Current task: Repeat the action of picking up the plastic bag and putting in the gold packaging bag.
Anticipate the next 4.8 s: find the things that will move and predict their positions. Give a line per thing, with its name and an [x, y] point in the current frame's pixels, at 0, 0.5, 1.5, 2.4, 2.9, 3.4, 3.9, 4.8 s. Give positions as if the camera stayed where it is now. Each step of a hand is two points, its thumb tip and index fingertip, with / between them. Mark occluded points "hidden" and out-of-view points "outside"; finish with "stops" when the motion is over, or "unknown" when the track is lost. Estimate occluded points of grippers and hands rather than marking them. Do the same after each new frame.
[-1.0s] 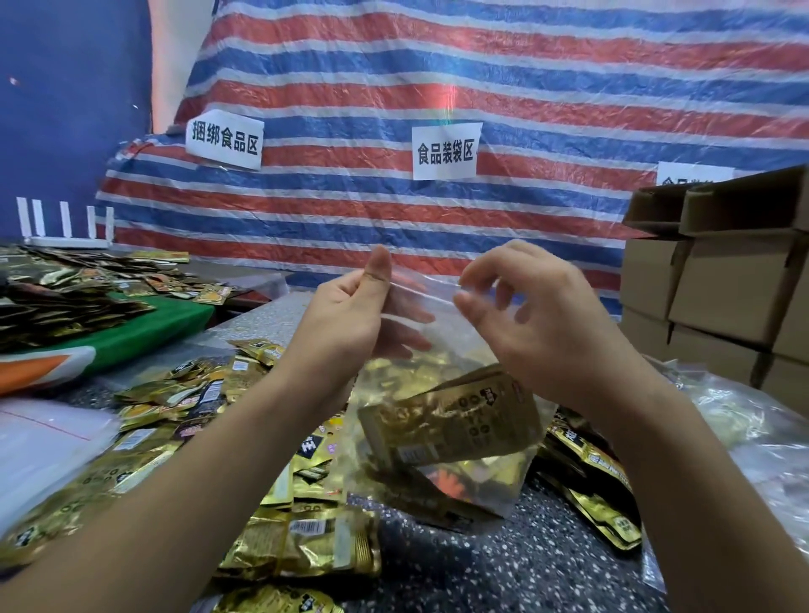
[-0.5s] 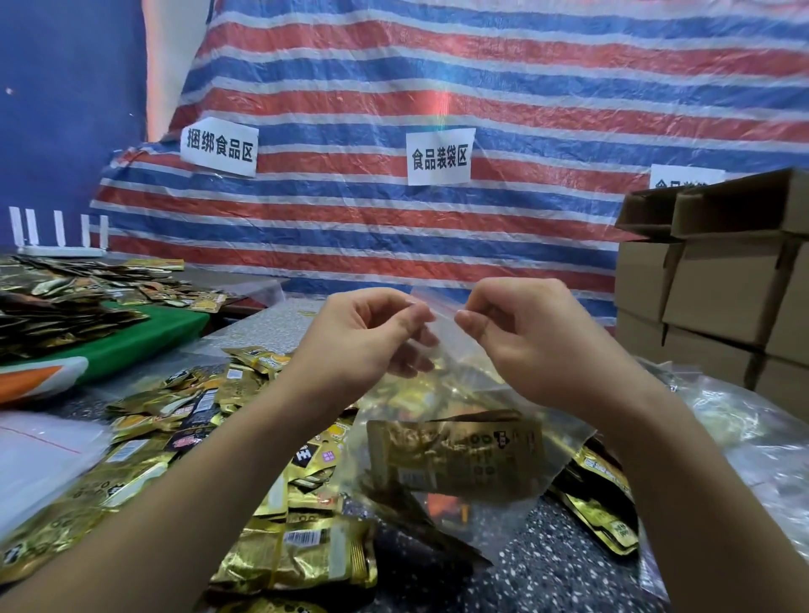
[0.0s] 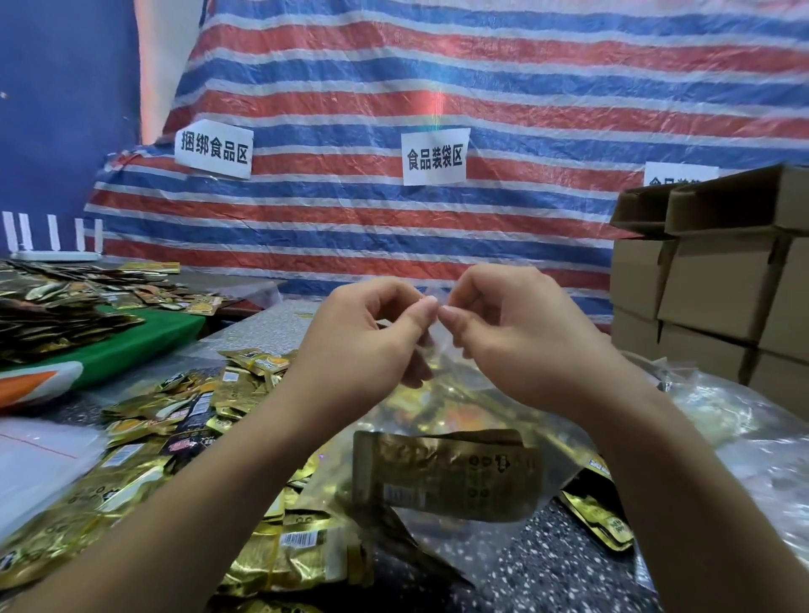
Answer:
clear zip bag with gold packets: [442, 449] [444, 448] [445, 450] [438, 451] [436, 446] [391, 402] [392, 401] [413, 422]
left hand: [430, 299]/[433, 326] [428, 300]/[434, 322] [431, 304]/[437, 323] [424, 306]/[437, 322] [426, 297]/[434, 315] [352, 256]/[362, 272] [349, 255]/[361, 272] [376, 274]/[386, 295]
right hand: [431, 304]/[443, 323] [428, 307]/[439, 330] [432, 303]/[438, 327] [432, 313]/[440, 336] [426, 306]/[435, 331] [446, 315]/[462, 339] [483, 344]/[496, 368] [478, 347]/[485, 362]

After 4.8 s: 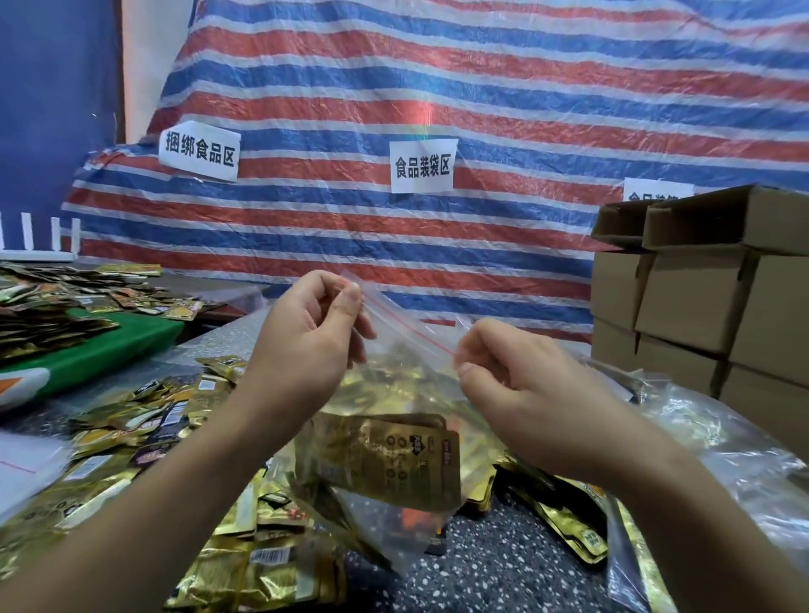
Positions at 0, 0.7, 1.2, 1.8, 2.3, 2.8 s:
clear zip bag with gold packets: [386, 436] [398, 485] [418, 476] [409, 472] [464, 347] [454, 364]
left hand: [353, 287]/[362, 308] [422, 420]/[423, 425] [418, 401]/[427, 408] [421, 389]/[405, 375] [374, 328]/[367, 318] [394, 357]/[400, 372]
right hand: [451, 361]/[458, 376] [413, 415]/[429, 434] [399, 416]/[426, 412] [413, 430]/[421, 443] [483, 332]/[486, 337] [484, 362]/[486, 371]

